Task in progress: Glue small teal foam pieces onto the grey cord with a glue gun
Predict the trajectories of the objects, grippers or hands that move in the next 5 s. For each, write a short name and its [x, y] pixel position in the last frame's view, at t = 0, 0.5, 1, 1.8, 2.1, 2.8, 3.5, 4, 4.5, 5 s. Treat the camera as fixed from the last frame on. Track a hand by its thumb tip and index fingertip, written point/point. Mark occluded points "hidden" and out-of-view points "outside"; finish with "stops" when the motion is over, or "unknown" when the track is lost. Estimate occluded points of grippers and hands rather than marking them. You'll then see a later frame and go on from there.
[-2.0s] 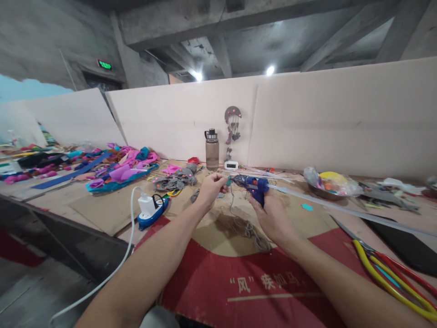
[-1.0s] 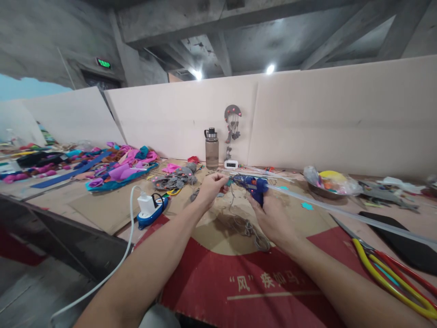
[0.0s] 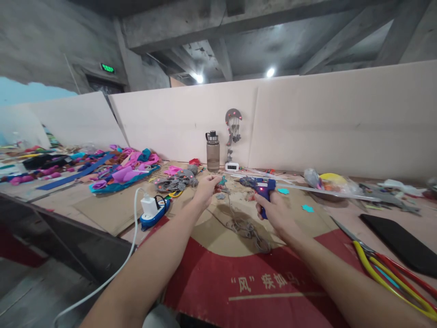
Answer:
blue hot glue gun: [262, 187] [260, 201] hidden hidden hidden hidden hidden hidden hidden [252, 187]
small teal foam piece: [223, 181] [226, 181] [244, 187] [241, 184] [238, 183] [245, 187] [248, 190] [245, 190] [239, 187] [239, 187]
left hand: [224, 177]/[220, 180] [228, 177]/[224, 180] [242, 186]/[240, 187] [238, 184]/[237, 185] [236, 180]/[234, 183] [244, 185]/[246, 185] [246, 189]/[253, 190] [243, 189]/[248, 190] [238, 181]/[239, 186] [238, 180]/[237, 184]
right hand: [255, 194]/[254, 197] [261, 199]/[268, 204] [242, 197]/[251, 189] [237, 190]/[247, 183] [245, 180]/[247, 182] [250, 181]/[252, 192] [250, 180]/[250, 194] [247, 182]/[245, 196] [245, 184]/[247, 196] [243, 185]/[248, 202]

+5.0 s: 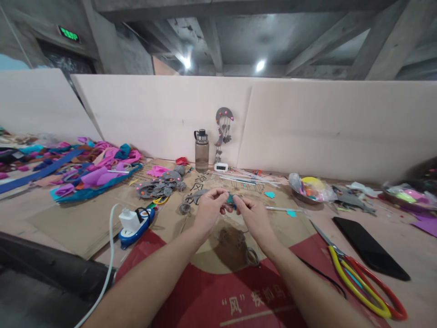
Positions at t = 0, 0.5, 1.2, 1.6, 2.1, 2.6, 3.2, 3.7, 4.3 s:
left hand: [230, 193]/[228, 195] [232, 192]/[232, 196] [234, 195]/[232, 195] [235, 196]/[233, 197] [236, 198]/[235, 197] [237, 198]/[234, 197] [238, 200]/[236, 198] [239, 200]/[237, 199] [235, 197]/[234, 200]
right hand: [235, 198]/[239, 214] [238, 197]/[239, 205] [238, 199]/[242, 191] [238, 200]/[237, 194] [240, 199]/[239, 194] [241, 199]/[238, 201] [240, 199]/[240, 209] [240, 199]/[239, 207] [238, 200]/[237, 207]

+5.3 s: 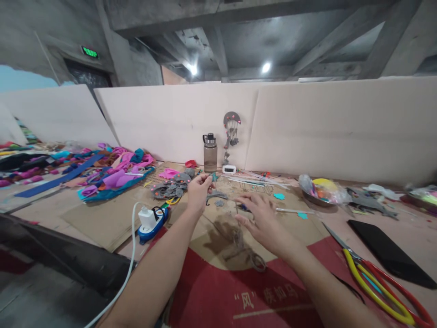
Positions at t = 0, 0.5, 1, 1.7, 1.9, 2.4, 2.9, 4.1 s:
blue hot glue gun: [247, 209] [247, 209] [252, 200] [257, 192] stops
small teal foam piece: [214, 178] [218, 181] [221, 183] [228, 185] stops
left hand: [214, 176]/[213, 178] [218, 179]/[217, 181] [220, 181]/[219, 182] [228, 185]/[225, 186] stops

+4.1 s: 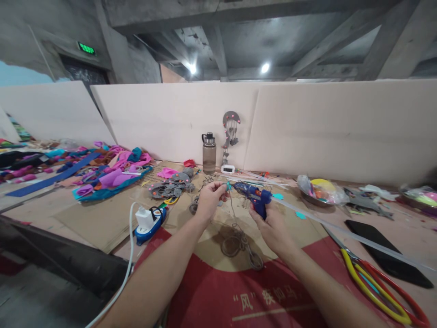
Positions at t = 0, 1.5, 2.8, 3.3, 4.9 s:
blue hot glue gun: [255, 195] [274, 216] stops
small teal foam piece: [229, 186] [234, 192] [243, 194] [243, 195] [239, 198]
left hand: [227, 186]/[225, 187] [232, 189]/[230, 192] [227, 191]/[228, 193] [223, 189]/[219, 195] [225, 190]/[223, 196]
right hand: [251, 209]/[251, 204] [240, 191]/[240, 190] [247, 191]/[246, 195] [247, 193]/[246, 197] [244, 197]/[241, 198]

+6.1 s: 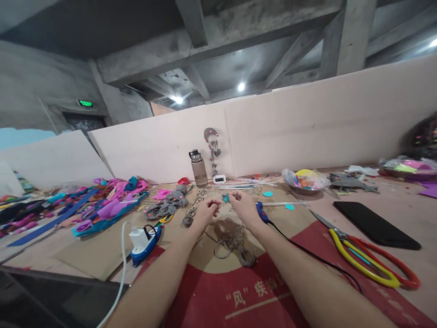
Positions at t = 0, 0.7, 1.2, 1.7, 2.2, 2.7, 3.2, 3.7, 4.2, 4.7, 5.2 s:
left hand: [217, 205]/[220, 204] [222, 200]/[224, 199] [216, 198]/[217, 198] [220, 201]/[218, 204] [214, 207]/[216, 205] [214, 203]/[216, 205] [212, 199]/[211, 207] [210, 201]/[212, 201] [208, 196]/[209, 203] [211, 202]/[210, 201] [211, 201]/[210, 199]

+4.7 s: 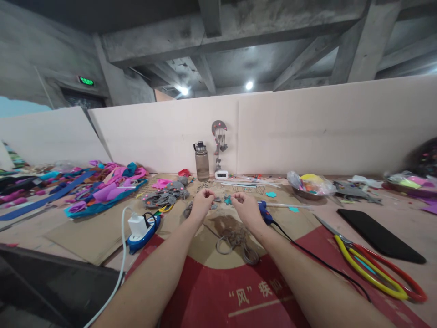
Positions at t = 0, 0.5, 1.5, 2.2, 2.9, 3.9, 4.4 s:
small teal foam piece: [228, 200] [228, 201] [227, 201] [227, 201] [227, 200] [230, 201] [236, 196]
right hand: [232, 198]/[231, 201] [232, 199]/[231, 201] [231, 199]/[230, 202] [232, 199]/[230, 201] [232, 198]/[230, 201] [234, 197]/[233, 201] [239, 193]/[239, 196]

